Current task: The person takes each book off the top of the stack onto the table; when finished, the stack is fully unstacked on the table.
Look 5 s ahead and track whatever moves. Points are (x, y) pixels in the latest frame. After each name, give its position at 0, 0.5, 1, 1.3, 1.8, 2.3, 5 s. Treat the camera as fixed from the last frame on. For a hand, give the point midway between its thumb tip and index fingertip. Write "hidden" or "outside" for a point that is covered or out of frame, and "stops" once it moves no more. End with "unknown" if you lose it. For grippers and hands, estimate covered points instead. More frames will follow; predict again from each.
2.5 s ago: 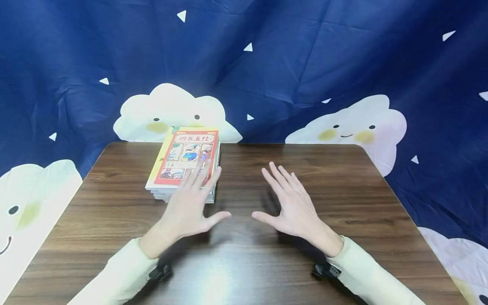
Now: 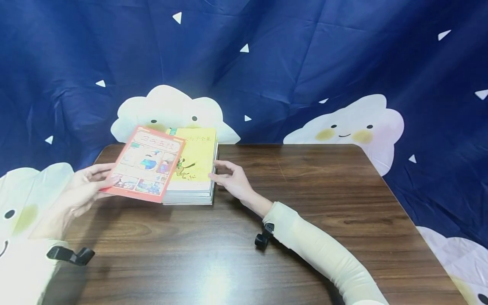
red comic-cover book: (145, 164) (139, 167) (134, 169) stops
large yellow book with horse cartoon: (191, 158) (191, 158) (191, 158) (191, 158) (191, 158) (183, 158) (101, 256)

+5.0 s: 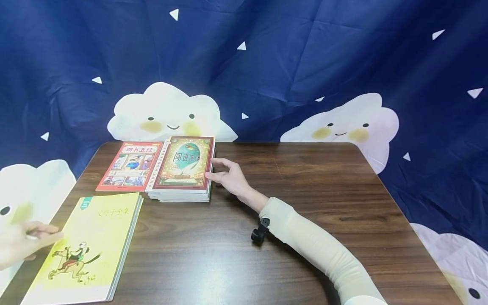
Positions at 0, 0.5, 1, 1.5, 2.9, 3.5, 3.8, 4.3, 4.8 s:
maroon book with teal oval: (184, 162) (184, 162) (184, 162) (185, 160) (171, 227) (172, 243) stops

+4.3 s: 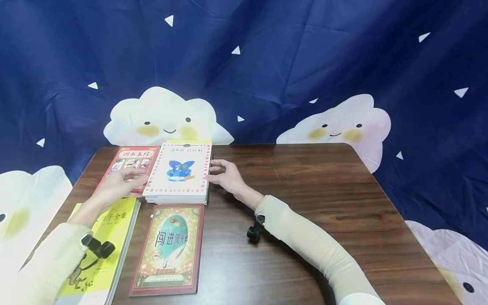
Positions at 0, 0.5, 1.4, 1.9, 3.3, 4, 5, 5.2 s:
white book with blue butterfly: (179, 169) (180, 168) (199, 168) (229, 161) (234, 164) stops
light blue and white book with field scene: hidden hidden (176, 167) (176, 167) (176, 167) (183, 169) (227, 193) (238, 213)
right hand: (213, 169) (211, 170) (232, 166) (260, 159) (237, 167) (212, 165) (253, 186) (262, 204)

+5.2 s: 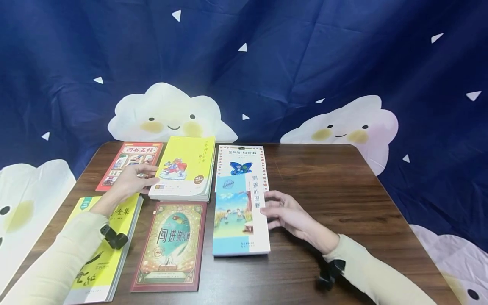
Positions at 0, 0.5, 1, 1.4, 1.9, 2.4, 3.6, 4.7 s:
light blue and white book with field scene: (241, 213) (234, 235) stops
yellow book with red figure: (183, 164) (183, 164) (183, 164) (183, 164) (187, 165) (212, 164) (297, 167) (294, 167)
right hand: (265, 204) (262, 226) (246, 192) (220, 172) (218, 169) (240, 163) (322, 169) (231, 171)

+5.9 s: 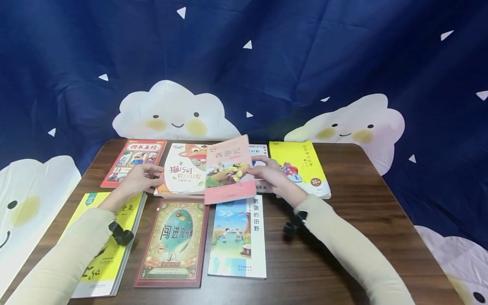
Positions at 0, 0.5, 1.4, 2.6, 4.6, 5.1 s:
pink illustrated book: (230, 170) (285, 203) (296, 235) stops
white book with orange cat: (185, 168) (185, 168) (185, 168) (189, 168) hidden (348, 169)
right hand: (254, 165) (312, 200) (315, 208) (218, 175) unknown

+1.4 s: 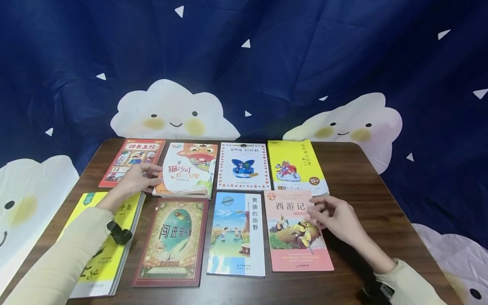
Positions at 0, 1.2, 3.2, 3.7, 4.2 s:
white book with orange cat: (187, 168) (188, 168) hidden (346, 167) (346, 167)
right hand: (313, 207) (217, 174) unknown

